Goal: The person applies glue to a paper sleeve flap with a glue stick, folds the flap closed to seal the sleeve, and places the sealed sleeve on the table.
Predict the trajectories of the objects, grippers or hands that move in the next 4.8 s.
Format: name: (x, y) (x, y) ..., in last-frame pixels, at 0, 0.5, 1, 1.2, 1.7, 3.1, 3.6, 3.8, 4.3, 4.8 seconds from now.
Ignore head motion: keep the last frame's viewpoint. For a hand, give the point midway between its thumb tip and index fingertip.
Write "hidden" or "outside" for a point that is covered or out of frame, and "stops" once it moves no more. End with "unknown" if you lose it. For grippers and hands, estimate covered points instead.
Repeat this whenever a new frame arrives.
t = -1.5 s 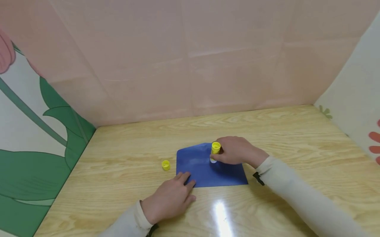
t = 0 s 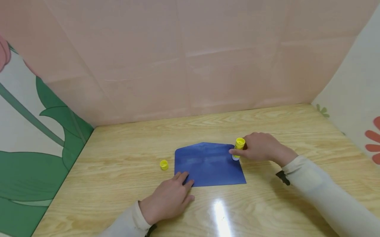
yellow glue stick: (238, 149) (240, 146) (239, 142) (231, 145) (200, 148) (191, 154) (208, 152) (218, 152) (237, 149) (238, 148)
right hand: (248, 154) (249, 151) (249, 149) (241, 151) (208, 155) (201, 159) (217, 157) (227, 157) (247, 154) (247, 154)

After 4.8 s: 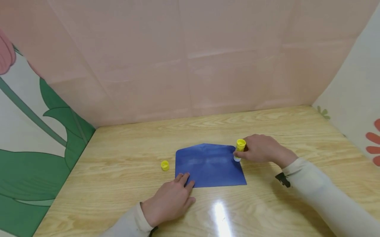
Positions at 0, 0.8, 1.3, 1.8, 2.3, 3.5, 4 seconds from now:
yellow glue stick: (239, 149) (232, 148) (222, 162) (216, 180) (225, 189) (227, 193) (226, 194)
left hand: (202, 191) (202, 191) (202, 190) (202, 188) (201, 182) (197, 165) (197, 167)
right hand: (249, 155) (240, 153) (226, 164) (225, 184) (230, 193) (233, 196) (232, 196)

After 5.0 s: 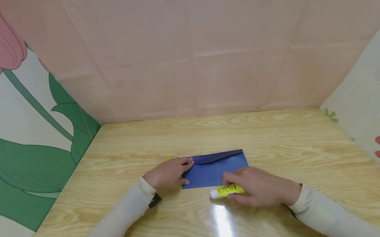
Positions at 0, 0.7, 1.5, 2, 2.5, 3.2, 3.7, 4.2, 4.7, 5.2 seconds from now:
blue paper envelope: (214, 169) (214, 170) (215, 170) (214, 170) (215, 170) (215, 170) (211, 172) (207, 170) stops
left hand: (198, 173) (205, 172) (205, 172) (206, 172) (206, 170) (211, 172) (207, 172) (205, 170) (209, 171) (209, 170)

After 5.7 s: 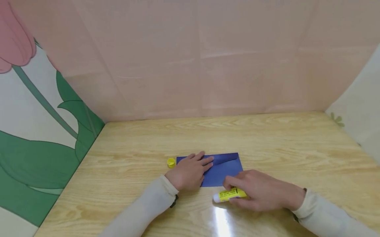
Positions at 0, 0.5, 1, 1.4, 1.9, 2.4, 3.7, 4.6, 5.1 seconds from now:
blue paper envelope: (210, 170) (210, 171) (211, 174) (213, 174) (214, 175) (215, 174) (221, 177) (217, 176) (215, 175)
left hand: (216, 172) (218, 170) (223, 172) (223, 173) (228, 175) (228, 171) (233, 168) (230, 170) (225, 170)

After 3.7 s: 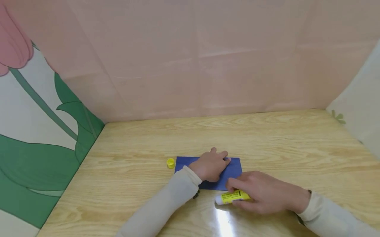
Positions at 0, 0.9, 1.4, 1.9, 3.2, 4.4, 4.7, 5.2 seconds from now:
blue paper envelope: (221, 177) (217, 176) (215, 175) (215, 175) (216, 175) (212, 183) stops
left hand: (233, 167) (230, 170) (225, 170) (225, 168) (225, 170) (237, 167) stops

